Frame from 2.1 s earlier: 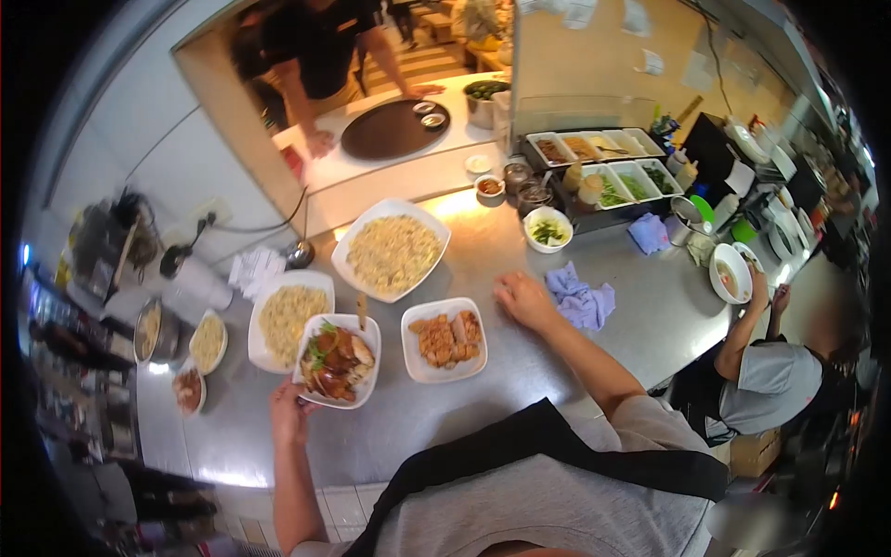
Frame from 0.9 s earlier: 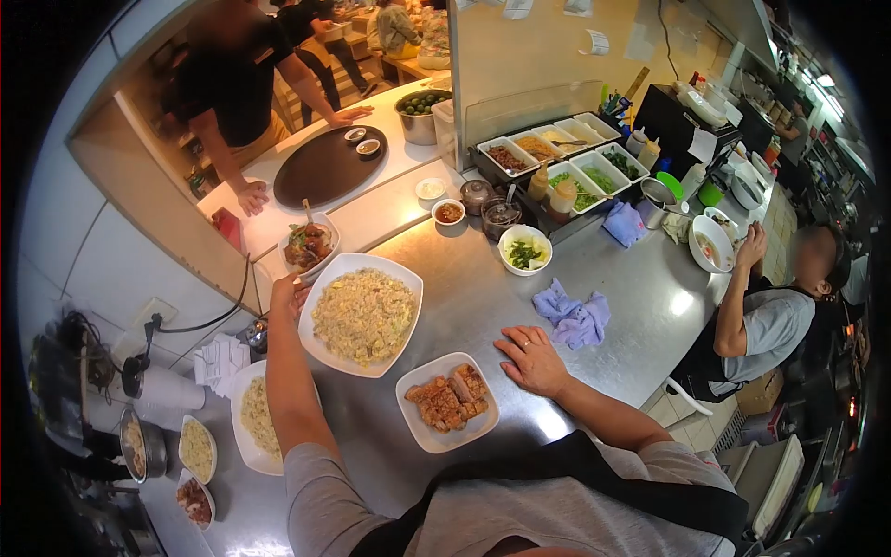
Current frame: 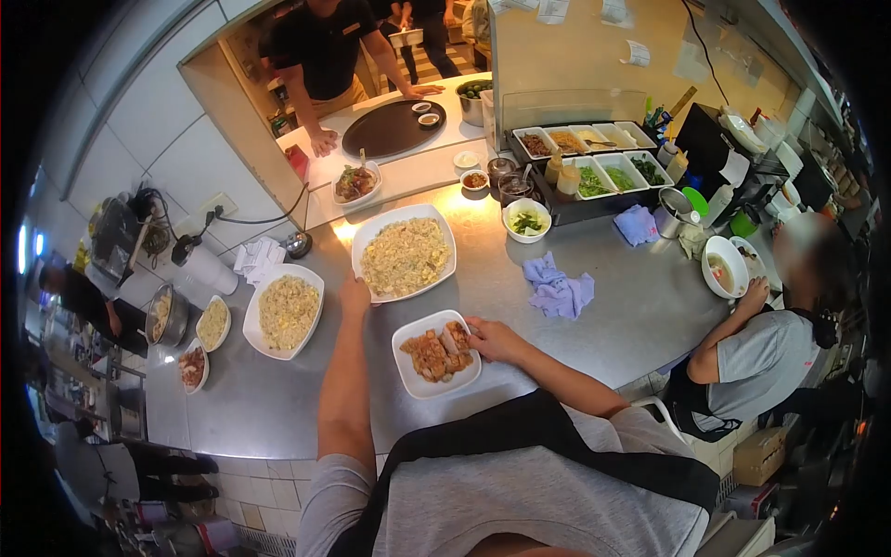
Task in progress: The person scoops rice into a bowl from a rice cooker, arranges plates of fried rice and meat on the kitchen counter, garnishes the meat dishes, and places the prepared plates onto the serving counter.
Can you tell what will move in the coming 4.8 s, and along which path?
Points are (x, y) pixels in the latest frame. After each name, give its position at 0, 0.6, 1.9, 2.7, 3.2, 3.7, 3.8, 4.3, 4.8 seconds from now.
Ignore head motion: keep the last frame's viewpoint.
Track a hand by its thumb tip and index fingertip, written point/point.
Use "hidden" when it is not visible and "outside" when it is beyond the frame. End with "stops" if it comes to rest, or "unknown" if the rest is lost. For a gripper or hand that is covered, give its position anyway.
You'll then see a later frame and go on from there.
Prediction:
large square plate of fried rice: (404, 253) (386, 317) (376, 347) stops
small square plate of sliced fried meat: (437, 354) (514, 350) (498, 301) stops
left hand: (358, 278)/(354, 270) (335, 343)/(331, 331) (324, 375)/(333, 369) stops
right hand: (468, 340)/(461, 321) (547, 336)/(538, 319) (531, 299)/(529, 284) stops

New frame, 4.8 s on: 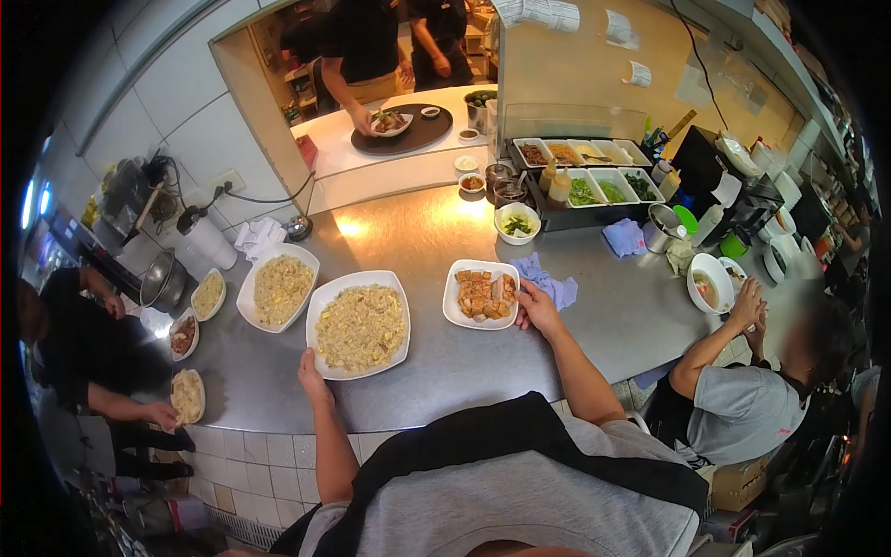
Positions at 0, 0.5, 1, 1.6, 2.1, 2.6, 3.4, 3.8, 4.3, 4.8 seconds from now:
large square plate of fried rice: (358, 326) (356, 325) (356, 327) (327, 352) (303, 346) (264, 368) stops
small square plate of sliced fried meat: (482, 294) (480, 295) (479, 296) (418, 327) (369, 311) (324, 315) stops
white plate of pale fried strips: (187, 398) (187, 398) (187, 398) (187, 398) (187, 398) (205, 358) (180, 362) (317, 301) (426, 303) (478, 298)
crumpled purple cloth: (548, 283) (548, 283) (548, 283) (548, 283) (548, 283) (548, 283) (526, 296) (407, 386) (481, 346) (420, 318)
left hand: (309, 350)/(317, 345) (308, 350)/(316, 346) (311, 351)/(316, 343) (298, 374)/(297, 364) (290, 368)/(292, 363) (226, 380)/(232, 377) (185, 393)/(190, 388) (303, 351)/(308, 341) (405, 348)/(410, 332) (440, 333)/(449, 319)

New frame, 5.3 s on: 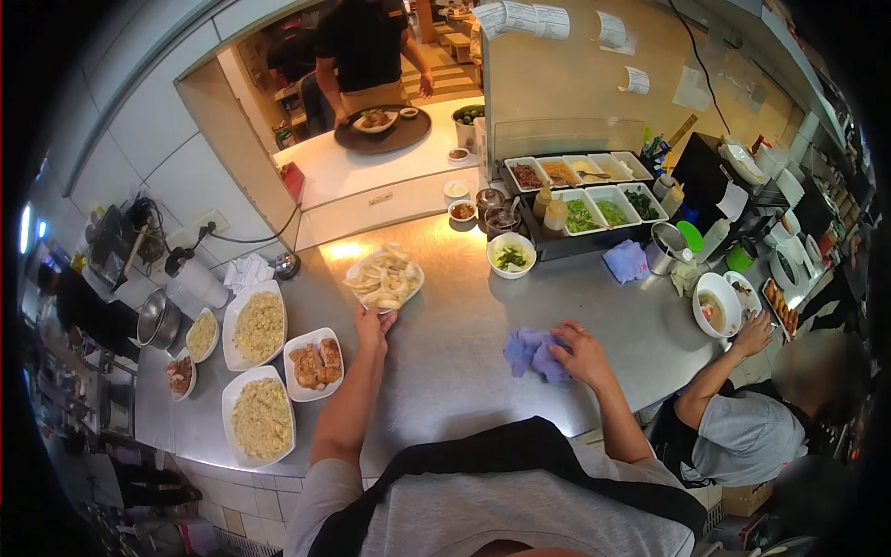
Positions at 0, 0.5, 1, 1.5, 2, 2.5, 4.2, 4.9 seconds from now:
white plate of pale fried strips: (384, 278) (349, 229) stops
rectangular plate of breaded cutlets: (780, 308) (780, 308) (780, 308) (780, 308) (780, 308) (780, 308) (780, 308) (603, 317)
left hand: (378, 307)/(375, 295) (385, 300)/(375, 288) (396, 329)/(388, 314) unknown
right hand: (556, 348)/(557, 331) (567, 161)/(566, 133) (546, 55)/(543, 33) (550, 59)/(531, 36) (545, 65)/(529, 41) (547, 66)/(539, 39) unknown

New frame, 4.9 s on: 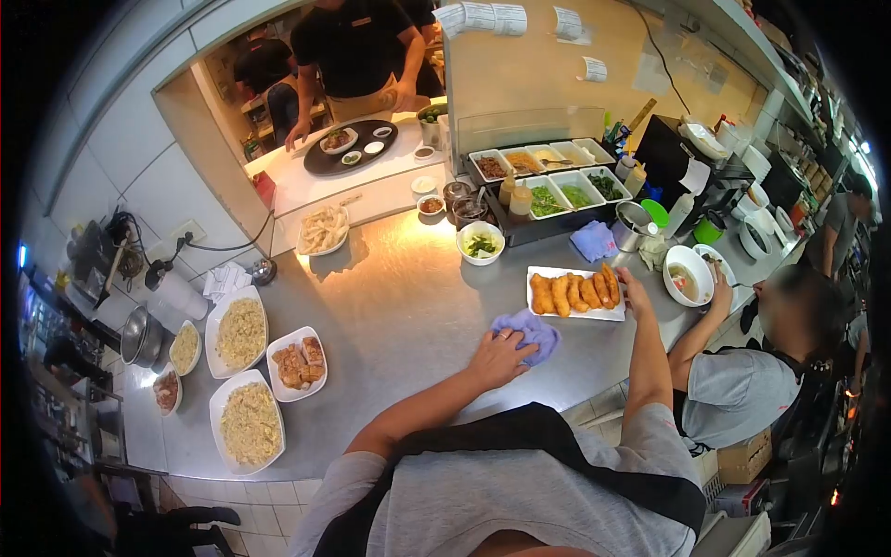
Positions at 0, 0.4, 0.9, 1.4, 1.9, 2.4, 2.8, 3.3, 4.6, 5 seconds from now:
crumpled purple cloth: (528, 336) (494, 389) (572, 328) (597, 318) (605, 302) (613, 290) stops
rectangular plate of breaded cutlets: (575, 292) (523, 311) (472, 327) (463, 328) (462, 328) (449, 328) stops
left hand: (523, 366)/(532, 345) (492, 407)/(503, 399) (509, 343)/(509, 312) (406, 352)/(400, 338) (408, 364)/(401, 341) (386, 345)/(388, 324) (380, 368)/(375, 354) (379, 373)/(371, 363) stops
right hand: (624, 268)/(617, 272) (572, 274)/(561, 283) (588, 312)/(569, 319) (582, 315)/(586, 294) (597, 300)/(590, 282) (600, 295)/(598, 274) (594, 174)/(596, 149) (562, 50)/(562, 32) (536, 84)/(531, 76) (520, 270)/(513, 267)

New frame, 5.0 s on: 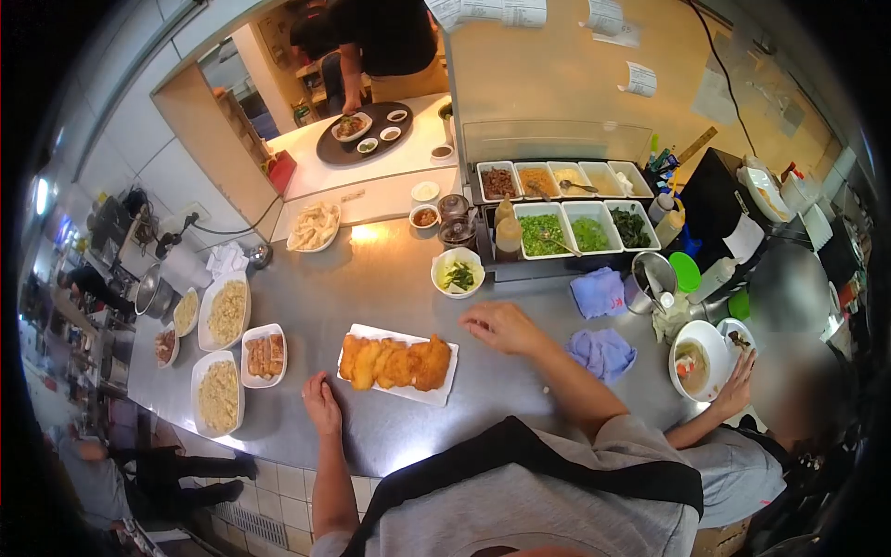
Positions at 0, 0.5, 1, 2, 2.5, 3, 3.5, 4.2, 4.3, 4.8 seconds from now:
rectangular plate of breaded cutlets: (398, 363) (395, 366) (370, 394) stops
left hand: (323, 386)/(323, 376) (320, 385)/(330, 374) (302, 384)/(311, 375) (351, 425)/(342, 408) stops
right hand: (470, 327)/(465, 321) (443, 333)/(439, 339) (446, 381)/(444, 368) (594, 222)/(601, 218) (605, 210)/(609, 209) (584, 240)/(582, 232) (609, 217)/(611, 217) (605, 225)/(603, 224) (607, 220)/(605, 218) (614, 215)/(619, 218)

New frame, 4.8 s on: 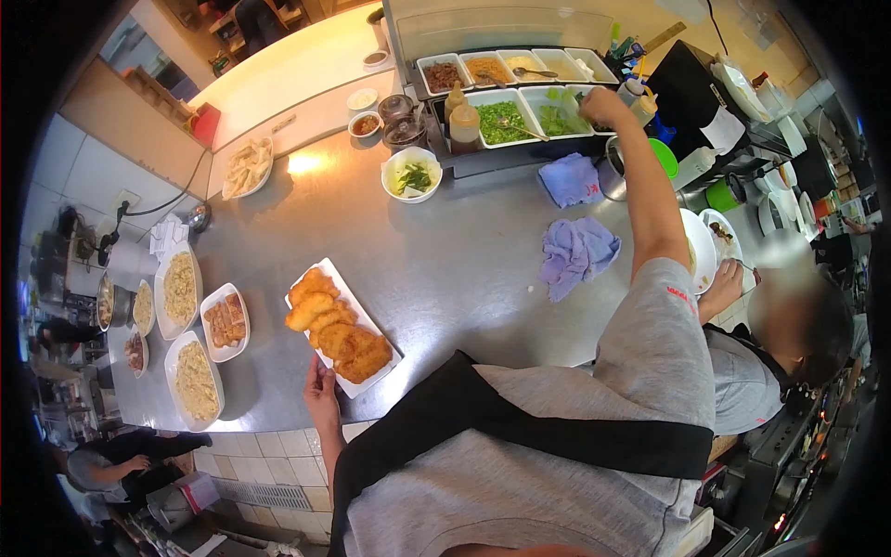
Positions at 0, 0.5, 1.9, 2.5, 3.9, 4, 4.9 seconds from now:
crumpled purple cloth: (578, 253) (578, 253) (578, 253) (578, 253) (567, 248) (567, 246) (557, 235)
rectangular plate of breaded cutlets: (343, 327) (341, 327) (339, 332) (337, 332) (304, 173) (308, 159) (313, 132)
bunch of green herb garnish: (571, 100) (575, 101) (339, 330) (335, 323) (299, 163) (304, 149) (314, 121)
left hand: (330, 371)/(318, 354) (330, 371)/(318, 354) (332, 370)/(319, 354) (322, 371)/(313, 356) (290, 213)/(290, 195) (290, 197)/(292, 181) (273, 140)/(274, 134)
right hand: (581, 98)/(586, 102) (581, 99)/(583, 99) (316, 312)/(316, 310) (385, 251)/(386, 242) (531, 258)/(545, 236) stops

